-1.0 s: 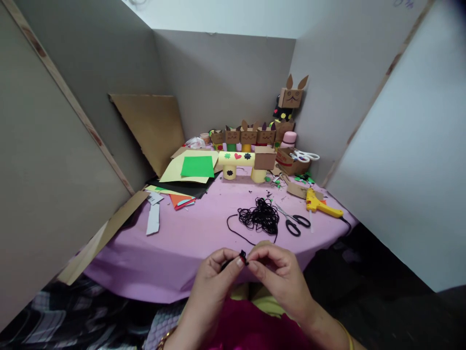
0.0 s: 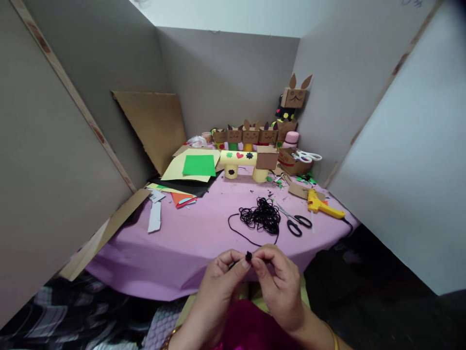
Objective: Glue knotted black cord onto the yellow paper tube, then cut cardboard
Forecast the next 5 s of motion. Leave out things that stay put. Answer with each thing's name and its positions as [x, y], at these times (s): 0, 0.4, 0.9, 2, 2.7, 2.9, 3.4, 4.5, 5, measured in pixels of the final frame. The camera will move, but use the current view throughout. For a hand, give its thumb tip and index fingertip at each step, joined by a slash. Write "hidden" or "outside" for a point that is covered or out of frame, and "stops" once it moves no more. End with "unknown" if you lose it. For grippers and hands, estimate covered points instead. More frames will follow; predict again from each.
left hand: [253, 258]/[245, 267] [252, 257]/[248, 266] [250, 256]/[246, 264] [249, 255]/[246, 260] [248, 257]/[248, 261] [247, 256]/[246, 264] [252, 260]/[255, 269] [249, 258]/[252, 265] [247, 253]/[245, 266]
right hand: [255, 260]/[252, 266] [253, 257]/[252, 263] [253, 263]/[250, 264] [255, 261]/[250, 264] [253, 261]/[248, 263] [255, 257]/[250, 258] [247, 253]/[249, 258] [255, 258]/[251, 262] [254, 260]/[248, 265]

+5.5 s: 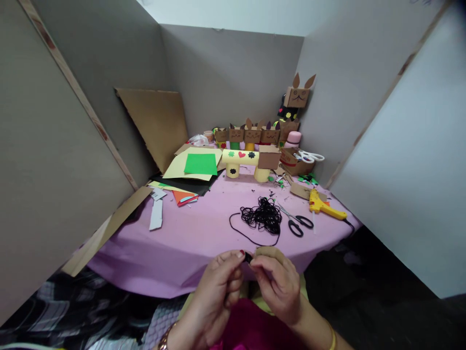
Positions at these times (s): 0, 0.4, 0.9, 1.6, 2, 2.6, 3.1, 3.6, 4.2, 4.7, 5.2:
left hand: [248, 251]/[236, 265] [246, 250]/[238, 265] [245, 251]/[239, 267] [248, 252]/[251, 262] [250, 256]/[247, 269] [247, 253]/[238, 272] [251, 256]/[249, 272] [254, 256]/[254, 257] [252, 256]/[253, 257] [255, 260]/[254, 265] [247, 251]/[246, 257]
right hand: [258, 266]/[248, 267] [254, 265]/[249, 258] [256, 272]/[248, 272] [244, 268]/[246, 281] [245, 268]/[251, 281] [247, 271]/[248, 287] [257, 261]/[249, 261] [257, 257]/[254, 262] [256, 257]/[255, 263] [257, 253]/[255, 258] [246, 270]/[249, 283]

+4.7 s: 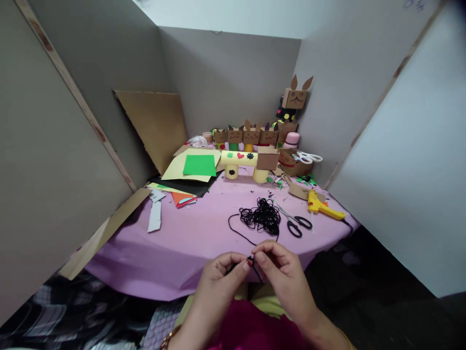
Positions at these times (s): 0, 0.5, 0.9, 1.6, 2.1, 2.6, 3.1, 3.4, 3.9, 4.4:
short knotted black cord: [252, 262] [246, 257] [241, 256] [243, 259] [249, 265] [246, 266] [244, 261] stops
left hand: [254, 261]/[252, 267] [246, 253]/[244, 259] [239, 250]/[236, 255] [244, 251]/[239, 264] [249, 261]/[248, 270] [247, 258]/[244, 265] [246, 258]/[240, 264] [243, 257]/[240, 266] stops
right hand: [256, 254]/[254, 260] [245, 271]/[248, 285] [247, 272]/[250, 288] [260, 264]/[261, 275] [261, 262]/[260, 270] [255, 266]/[253, 272] [254, 265]/[254, 277] [263, 259]/[265, 267] [269, 260]/[273, 268] [272, 245]/[270, 241]

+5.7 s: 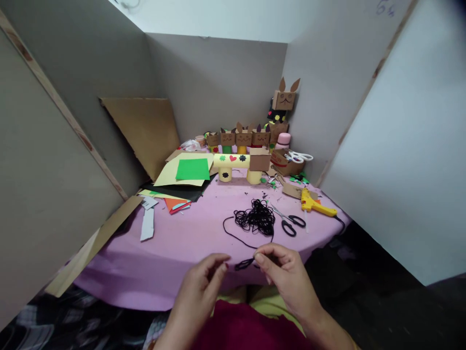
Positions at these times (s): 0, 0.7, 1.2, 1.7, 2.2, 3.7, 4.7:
short knotted black cord: [245, 263] [244, 264] [240, 263] [239, 270] [240, 262] [219, 246] [230, 262]
left hand: [231, 267]/[233, 261] [246, 269]/[249, 277] [243, 265]/[240, 270] [236, 266]/[233, 272] [238, 259]/[241, 255] [223, 247]/[220, 247] [231, 258]/[230, 267]
right hand: [254, 255]/[254, 262] [248, 264]/[244, 268] [244, 271]/[237, 275] [245, 273]/[239, 285] [247, 266]/[243, 275] [254, 259]/[249, 263] [241, 278]/[236, 287]

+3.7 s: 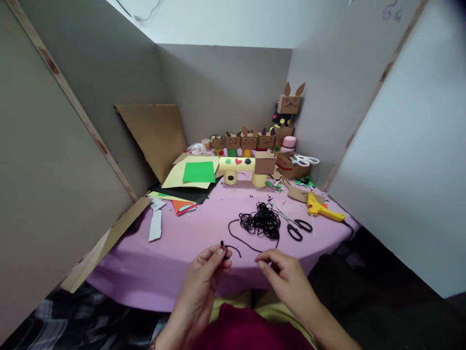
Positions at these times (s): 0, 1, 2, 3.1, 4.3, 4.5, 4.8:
short knotted black cord: [225, 248] [236, 263] [245, 278] [240, 264] [239, 267] [239, 268] [241, 271]
left hand: [229, 248]/[226, 249] [237, 260]/[236, 269] [242, 280]/[246, 267] [243, 268]/[242, 267] [242, 270]/[236, 270] [243, 269]/[235, 272] [238, 275]/[238, 275]
right hand: [260, 261]/[255, 265] [246, 280]/[241, 289] [241, 268]/[249, 278] [243, 265]/[240, 271] [244, 269]/[242, 278] [243, 269]/[245, 276] [243, 271]/[245, 274]

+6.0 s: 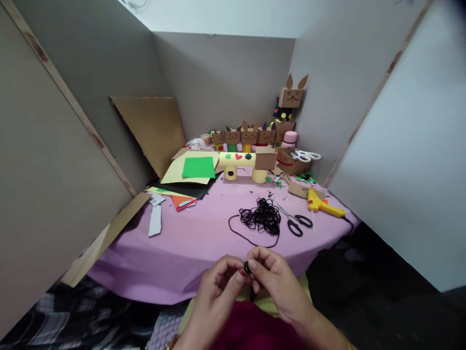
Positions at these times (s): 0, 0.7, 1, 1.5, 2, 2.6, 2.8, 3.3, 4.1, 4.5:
short knotted black cord: [247, 267] [240, 268] [236, 279] [234, 282] [236, 282] [237, 285] [238, 284] [236, 286] [244, 281] [244, 284]
left hand: [245, 271]/[248, 275] [233, 258]/[234, 269] [228, 256]/[229, 265] [233, 255]/[232, 262] [238, 258]/[236, 265] [240, 266]/[242, 275] [231, 261]/[233, 266] [226, 258]/[229, 262] [225, 254]/[226, 263] [229, 251]/[228, 262]
right hand: [247, 259]/[249, 268] [246, 258]/[250, 266] [242, 267]/[246, 276] [235, 288]/[232, 276] [239, 276]/[240, 287] [237, 278]/[239, 300] [241, 274]/[246, 300] [240, 275]/[240, 293] [250, 264]/[253, 280] [247, 267]/[249, 284]

